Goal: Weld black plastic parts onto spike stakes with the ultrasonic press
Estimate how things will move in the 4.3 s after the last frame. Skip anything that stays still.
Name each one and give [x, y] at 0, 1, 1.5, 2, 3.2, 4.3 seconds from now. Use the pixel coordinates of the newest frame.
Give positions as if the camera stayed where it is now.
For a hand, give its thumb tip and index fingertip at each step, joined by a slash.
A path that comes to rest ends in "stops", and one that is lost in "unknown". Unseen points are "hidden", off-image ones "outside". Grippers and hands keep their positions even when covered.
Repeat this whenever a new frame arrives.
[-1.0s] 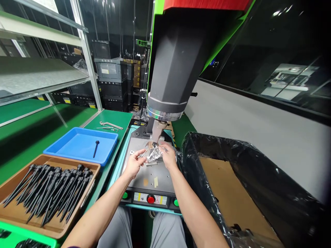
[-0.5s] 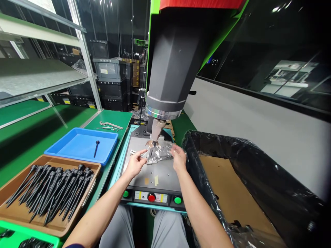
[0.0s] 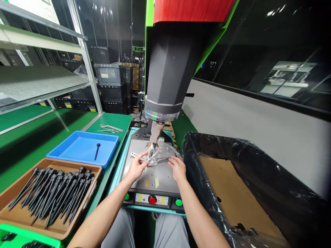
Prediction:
clear plastic film: [159, 154] [160, 156] [158, 154] [158, 154] [157, 155] [151, 154]
left hand: [149, 162]/[148, 153] [148, 163]/[147, 155] [124, 183]/[118, 176] [124, 193]/[121, 181] [145, 150]/[144, 153] [146, 146]/[144, 147]
right hand: [171, 159]/[171, 157] [169, 162]/[171, 160] [185, 192]/[187, 188] [181, 201]/[186, 190] [176, 191]/[174, 186] [154, 145]/[153, 142]

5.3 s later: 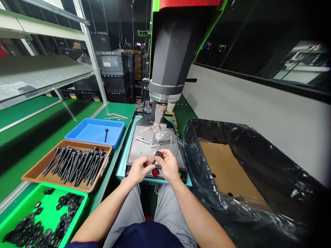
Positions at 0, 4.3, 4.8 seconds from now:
left hand: [156, 166]/[153, 166] [75, 209]/[71, 208] [68, 199]/[62, 203]

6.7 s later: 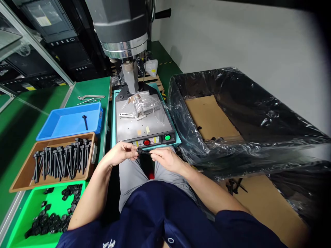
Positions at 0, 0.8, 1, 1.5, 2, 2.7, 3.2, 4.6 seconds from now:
clear plastic film: [143, 105] [143, 105] [143, 105] [135, 107] [132, 108] [132, 107] [135, 108] [140, 107]
black spike stake: [146, 152] [149, 142] [156, 136] [139, 107] [134, 104] stops
small black plastic cap: [139, 150] [149, 140] [149, 124] [138, 97] [132, 95] stops
left hand: [139, 154]/[141, 153] [150, 147]/[150, 144] [138, 129]/[137, 129] [130, 113]/[130, 115] [125, 108]/[126, 107] [121, 100]/[121, 101] [123, 102]/[122, 103] [123, 104]/[125, 106]
right hand: [153, 155]/[151, 160] [150, 140]/[145, 138] [148, 125]/[146, 124] [140, 103]/[139, 99] [135, 98]/[134, 96] [133, 99]/[134, 97] [143, 98]/[142, 94] [153, 111]/[153, 108]

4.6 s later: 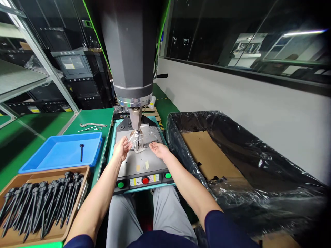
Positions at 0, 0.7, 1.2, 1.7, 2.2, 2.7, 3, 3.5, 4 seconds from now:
black spike stake: [139, 138] [139, 138] [139, 138] [139, 138] [139, 138] [138, 141] [137, 139] [145, 158] [145, 174]
small black plastic cap: [139, 132] [139, 132] [139, 132] [139, 132] [139, 132] [139, 134] [138, 132] [146, 153] [145, 176]
left hand: [126, 137]/[127, 139] [121, 182]/[114, 170] [120, 183]/[113, 170] [119, 165]/[119, 164] [131, 136]/[131, 137] [132, 134]/[129, 131] [132, 134]/[128, 129] [132, 143]/[128, 137] [145, 176]/[145, 169]
right hand: [153, 144]/[153, 141] [169, 174]/[174, 163] [169, 174]/[175, 164] [171, 172]/[173, 164] [149, 153]/[147, 149] [139, 136]/[139, 129] [138, 132]/[136, 130] [146, 155]/[145, 151] [143, 170]/[143, 162]

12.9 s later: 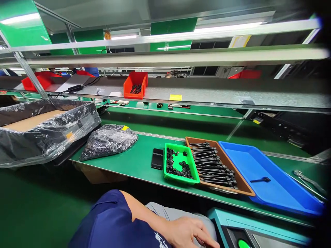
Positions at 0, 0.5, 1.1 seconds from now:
left hand: outside/[219, 247] outside outside

